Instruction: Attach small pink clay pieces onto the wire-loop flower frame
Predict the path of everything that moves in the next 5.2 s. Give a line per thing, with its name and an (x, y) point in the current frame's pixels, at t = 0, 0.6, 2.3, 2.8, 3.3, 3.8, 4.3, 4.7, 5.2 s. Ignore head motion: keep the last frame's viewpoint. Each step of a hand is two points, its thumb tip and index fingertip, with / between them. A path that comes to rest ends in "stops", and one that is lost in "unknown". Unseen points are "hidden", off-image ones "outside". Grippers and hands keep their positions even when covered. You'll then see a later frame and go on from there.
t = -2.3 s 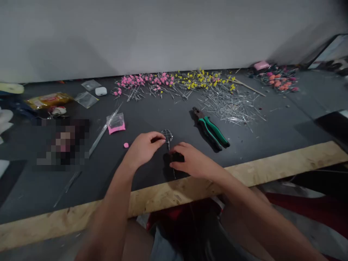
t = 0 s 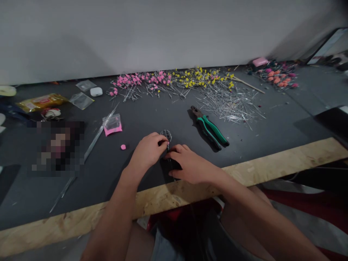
wire-loop flower frame: (168, 141) (166, 142) (166, 124) stops
pink clay lump: (123, 146) (123, 146) (175, 147) (183, 146) (176, 149) (171, 155) (172, 153) (176, 160) (173, 161)
left hand: (166, 142)/(168, 144) (157, 140)/(164, 137) (179, 191)/(192, 168) unknown
right hand: (171, 173)/(164, 159) (175, 179)/(165, 161) (174, 148)/(175, 147) (183, 147)/(180, 144) (176, 150)/(174, 148) (173, 154)/(170, 158) (175, 152)/(172, 156) (178, 159)/(177, 161) (178, 162)/(174, 162)

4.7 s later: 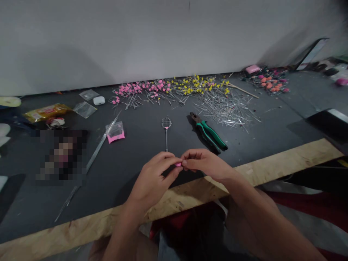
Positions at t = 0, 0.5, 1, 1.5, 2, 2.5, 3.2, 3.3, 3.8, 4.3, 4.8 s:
pink clay lump: (178, 165) (176, 168) (142, 155) (148, 153) hidden hidden (164, 154) (156, 152) (146, 152) (138, 152) (138, 153)
small pink clay piece: hidden hidden (175, 157) (172, 150) (179, 150) (181, 147) (183, 138) (183, 141) (177, 147) (178, 149) (174, 154)
left hand: (179, 167)/(182, 163) (176, 167)/(179, 166) (148, 157)/(152, 150) (155, 153)/(157, 154) (166, 152)/(171, 148) (173, 156)/(176, 159) (170, 155)/(167, 156) (162, 153)/(161, 154) (139, 149)/(145, 146) (143, 149)/(144, 143) (174, 158)/(175, 153)
right hand: (181, 164)/(179, 166) (180, 166)/(177, 166) (174, 159)/(174, 160) (171, 151)/(173, 151) (181, 151)/(175, 150) (180, 149)/(177, 147) (183, 139)/(181, 139) (181, 141)/(180, 140) (178, 147)/(175, 147) (176, 150)/(175, 147) (172, 155)/(174, 160)

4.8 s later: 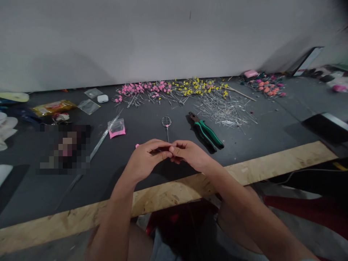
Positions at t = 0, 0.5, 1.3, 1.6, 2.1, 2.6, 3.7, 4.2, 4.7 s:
wire-loop flower frame: (167, 128) (167, 128) (167, 128) (167, 128) (167, 128) (167, 128) (167, 128) (167, 125) (169, 139)
small pink clay piece: (167, 126) (167, 126) (167, 126) (167, 126) (167, 126) (167, 126) (167, 126) (167, 123) (168, 137)
small pink clay piece: (171, 149) (171, 147) (169, 148) (172, 147) (171, 147) (170, 147) (184, 131) (185, 128) (183, 131)
left hand: (171, 152)/(173, 148) (167, 147)/(170, 148) (167, 146)/(170, 143) (167, 147)/(171, 146) (171, 150)/(173, 146) (169, 150)/(172, 144) (167, 153)/(175, 153) (168, 150)/(178, 146) (176, 166)/(184, 166)
right hand: (169, 148)/(171, 154) (170, 146)/(167, 148) (170, 149)/(166, 146) (171, 148)/(168, 146) (171, 147)/(171, 143) (171, 147)/(170, 145) (184, 131)/(185, 128) (185, 128)/(185, 125) (183, 132)/(183, 129)

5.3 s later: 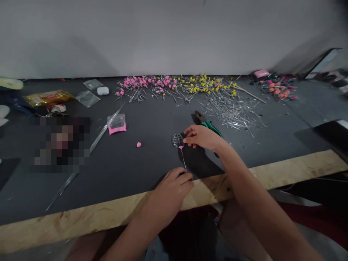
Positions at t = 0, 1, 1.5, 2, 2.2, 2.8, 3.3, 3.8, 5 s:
wire-loop flower frame: (181, 149) (179, 150) (179, 150) (180, 150) (180, 147) (179, 131) (179, 131) (175, 132) (172, 135)
small pink clay piece: (181, 147) (178, 148) (179, 148) (180, 148) (180, 145) (179, 129) (179, 129) (175, 130) hidden
small pink clay piece: (184, 141) (183, 141) (183, 142) (184, 142) (183, 140) (182, 124) (182, 124) (179, 125) (175, 128)
left hand: (184, 192)/(196, 190) (185, 193)/(195, 193) (187, 192)/(195, 191) (190, 191)/(194, 191) (190, 186)/(193, 188) (174, 150)/(178, 147) (145, 145)/(147, 145) (162, 142)/(167, 131) (164, 141)/(171, 130)
right hand: (184, 142)/(185, 136) (183, 141)/(185, 143) (183, 142)/(184, 143) (184, 138)/(185, 140) (187, 135)/(187, 137) (193, 131)/(194, 133) (189, 137)/(188, 139) (178, 155)/(173, 149) (176, 157)/(171, 155)

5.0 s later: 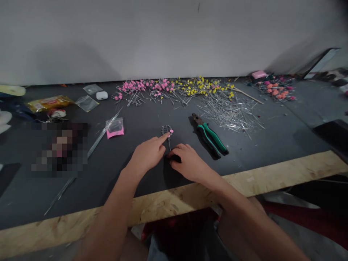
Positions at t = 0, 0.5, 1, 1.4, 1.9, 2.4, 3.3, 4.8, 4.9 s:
pink clay lump: hidden (172, 147) (172, 148) (172, 149) (142, 145) (133, 145) stops
small pink clay piece: hidden hidden hidden hidden (178, 144) (177, 149) (175, 150) (157, 138) (156, 138)
left hand: (161, 145)/(168, 133) (173, 146)/(174, 149) (175, 151)/(175, 146) (169, 149)/(173, 148) (145, 145)/(146, 144) (138, 146)/(139, 144) (172, 154)/(178, 154) (159, 138)/(159, 136) (158, 138)/(158, 135)
right hand: (173, 161)/(168, 158) (172, 151)/(172, 147) (174, 148)/(173, 149) (176, 148)/(177, 152) (176, 147)/(176, 142) (175, 148)/(176, 147) (172, 152)/(173, 146) (173, 153)/(171, 149) (170, 156)/(169, 151)

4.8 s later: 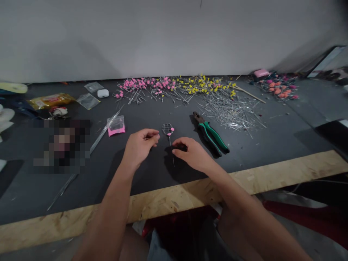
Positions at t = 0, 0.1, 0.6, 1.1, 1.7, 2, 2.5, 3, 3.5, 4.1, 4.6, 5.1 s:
wire-loop flower frame: (170, 136) (170, 136) (170, 140) (170, 146) (170, 146) (170, 146) (171, 146) (170, 145) (170, 146) (170, 145) (167, 141) (164, 142)
small pink clay piece: (169, 134) (170, 134) (169, 138) (169, 144) (169, 144) (169, 144) (170, 144) (170, 144) (169, 144) (169, 144) (166, 139) (163, 140)
small pink clay piece: (172, 130) (172, 130) (171, 132) (170, 138) (170, 138) (171, 138) (172, 137) (171, 137) (171, 137) (171, 138) (167, 133) (164, 134)
small pink clay piece: (158, 136) (157, 136) (156, 135) (161, 140) (163, 142) (163, 142) hidden hidden hidden (162, 142) (159, 138) (158, 137)
left hand: (160, 136)/(160, 134) (159, 135)/(159, 133) (158, 136)/(158, 134) (161, 140)/(162, 140) (164, 141)/(164, 141) (164, 141)/(163, 142) (166, 141)/(165, 143) (164, 141)/(166, 142) (164, 141)/(165, 142) (160, 135)/(161, 135) (136, 144)/(138, 135) (137, 144)/(139, 144)
right hand: (173, 151)/(172, 147) (171, 154)/(170, 148) (175, 158)/(172, 155) (179, 164)/(174, 162) (180, 165)/(174, 163) (180, 165)/(175, 164) (180, 165)/(175, 164) (180, 165)/(175, 163) (180, 165)/(175, 163) (180, 163)/(175, 163) (178, 156)/(175, 155) (183, 169)/(174, 162)

